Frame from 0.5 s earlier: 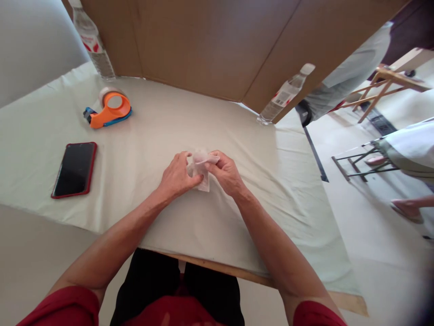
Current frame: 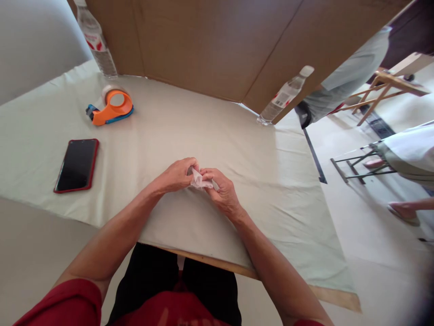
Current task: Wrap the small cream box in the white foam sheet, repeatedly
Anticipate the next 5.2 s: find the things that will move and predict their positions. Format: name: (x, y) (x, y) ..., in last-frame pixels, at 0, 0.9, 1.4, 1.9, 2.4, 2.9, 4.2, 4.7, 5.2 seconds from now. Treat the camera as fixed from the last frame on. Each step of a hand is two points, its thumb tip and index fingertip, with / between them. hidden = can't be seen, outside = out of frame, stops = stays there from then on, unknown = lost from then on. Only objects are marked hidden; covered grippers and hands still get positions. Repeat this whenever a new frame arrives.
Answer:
small cream box with red logo: (198, 182) (200, 191) (200, 188) (198, 189) (199, 190) (199, 190) (201, 185) stops
left hand: (199, 177)/(197, 174) (205, 177)/(196, 183) (201, 185)/(201, 166) (203, 185)/(200, 163) (204, 184)/(204, 165) (205, 182)/(203, 164) (202, 180)/(202, 160) (204, 178)/(206, 175) (203, 179)/(203, 177)
right hand: (204, 182)/(200, 182) (205, 174)/(203, 178) (219, 169)/(217, 165) (205, 179)/(200, 175) (216, 171)/(214, 167) (199, 186)/(203, 167) (207, 166)/(205, 172) (205, 174)/(201, 179) (213, 182)/(209, 173)

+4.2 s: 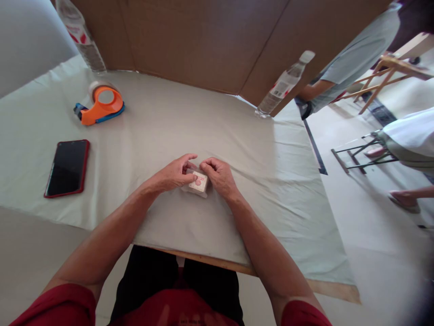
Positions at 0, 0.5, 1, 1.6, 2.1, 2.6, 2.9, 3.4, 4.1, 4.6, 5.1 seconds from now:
white foam sheet: (197, 180) (196, 184) (196, 185) (196, 183) (196, 184) (196, 182) (195, 183) (196, 182) (196, 184) (198, 168) (197, 164)
left hand: (197, 178)/(198, 157) (199, 177)/(201, 172) (198, 177)/(199, 175) (199, 178)/(198, 177) (198, 175)/(198, 173) (187, 159)/(187, 159) (186, 165)/(188, 164) (186, 168)/(188, 167) (199, 180)/(197, 170) (198, 177)/(200, 150) (191, 158)/(192, 156)
right hand: (202, 164)/(201, 170) (201, 171)/(197, 178) (209, 180)/(205, 171) (198, 193)/(202, 168) (207, 186)/(206, 169) (215, 173)/(211, 168) (218, 170)/(211, 168) (221, 196)/(214, 191) (200, 171)/(197, 175) (205, 153)/(202, 158) (205, 129)/(207, 135)

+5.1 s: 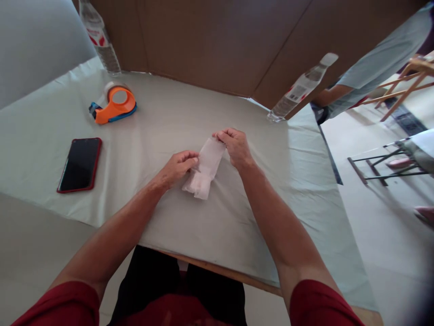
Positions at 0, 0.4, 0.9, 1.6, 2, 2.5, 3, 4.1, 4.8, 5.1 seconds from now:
small cream box with red logo: (199, 185) (199, 185) (199, 185) (199, 185) (199, 185) (199, 185) (240, 178) (262, 188) (262, 188) (258, 189)
left hand: (200, 161)/(201, 159) (200, 161)/(194, 164) (192, 153)/(188, 153) (184, 153)/(181, 156) (188, 151)/(188, 148) (191, 164)/(193, 168) (206, 194)/(206, 159) (205, 175)/(202, 157) (200, 191)/(197, 157) (203, 189)/(202, 157)
right hand: (215, 132)/(217, 139) (209, 161)/(212, 161) (229, 159)/(225, 163) (234, 155)/(233, 160) (231, 158)/(227, 158) (212, 210)/(206, 211) (233, 185)/(237, 169) (214, 168)/(210, 157) (221, 167)/(216, 157) (253, 192)/(255, 171)

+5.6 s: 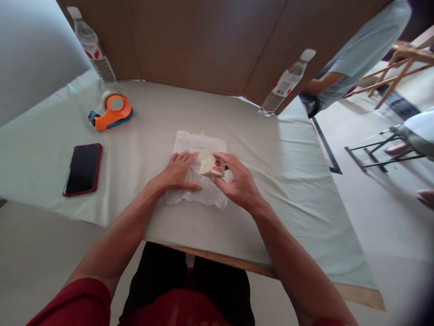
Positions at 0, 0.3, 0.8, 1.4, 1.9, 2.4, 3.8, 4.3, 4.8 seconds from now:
small cream box with red logo: (212, 167) (202, 168) (200, 169) (200, 168) (201, 169) (200, 166) (200, 173) (197, 174) (194, 177)
white foam sheet: (198, 169) (197, 168) (200, 168) (198, 168) (200, 168) (202, 156) stops
left hand: (199, 188)/(199, 153) (197, 189)/(197, 151) (196, 189)/(198, 153) (197, 177)/(201, 163) (198, 175)/(200, 165) (197, 175)/(197, 160) (199, 168)/(193, 169) (200, 167)/(194, 168) (182, 167)/(184, 163)
right hand: (214, 176)/(211, 155) (204, 178)/(203, 156) (203, 179)/(201, 160) (203, 178)/(204, 157) (200, 209)/(200, 193) (209, 172)/(207, 175) (206, 166)/(210, 165) (200, 174)/(198, 175) (196, 177)/(194, 174)

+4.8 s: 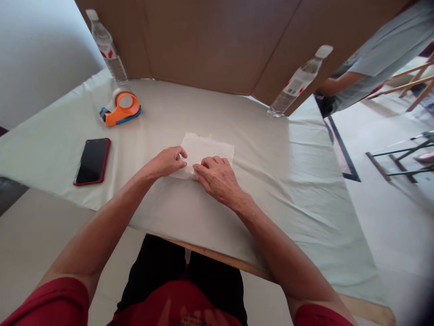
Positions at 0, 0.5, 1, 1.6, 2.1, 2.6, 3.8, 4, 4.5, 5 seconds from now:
small cream box with red logo: (195, 175) (194, 175) (194, 175) (199, 175) (203, 174) (207, 178) (206, 177) hidden hidden hidden
white foam sheet: (203, 156) (204, 156) (204, 155) (214, 157) (214, 163) (212, 163) (207, 158) (208, 157) (208, 161) (208, 161)
left hand: (184, 164)/(185, 161) (184, 166)/(172, 164) (186, 166)/(179, 163) (196, 170)/(200, 169) (198, 174)/(203, 169) (200, 175)/(206, 170) (203, 177)/(207, 164) (203, 175)/(201, 169) (202, 177)/(202, 175) (202, 177)/(208, 167)
right hand: (197, 174)/(195, 172) (196, 174)/(195, 172) (195, 173)/(195, 172) (205, 169)/(199, 172) (226, 180)/(234, 169) (216, 173)/(230, 157) (207, 183)/(211, 159) (206, 183)/(205, 157) (221, 167)/(223, 160) (208, 155)/(212, 155)

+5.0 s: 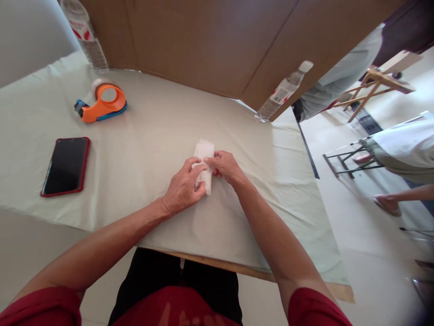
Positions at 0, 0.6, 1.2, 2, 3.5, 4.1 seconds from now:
white foam sheet: (204, 164) (206, 168) (201, 187) (200, 172) (200, 182) (196, 183)
left hand: (199, 182)/(205, 171) (198, 179)/(198, 168) (201, 184)/(196, 179) (203, 173)/(197, 157) (202, 178)/(203, 171) (202, 174)/(200, 175)
right hand: (204, 158)/(207, 158) (204, 165)/(205, 163) (202, 196)/(198, 183) (206, 170)/(203, 172) (202, 170)/(197, 178) (202, 182)/(198, 173)

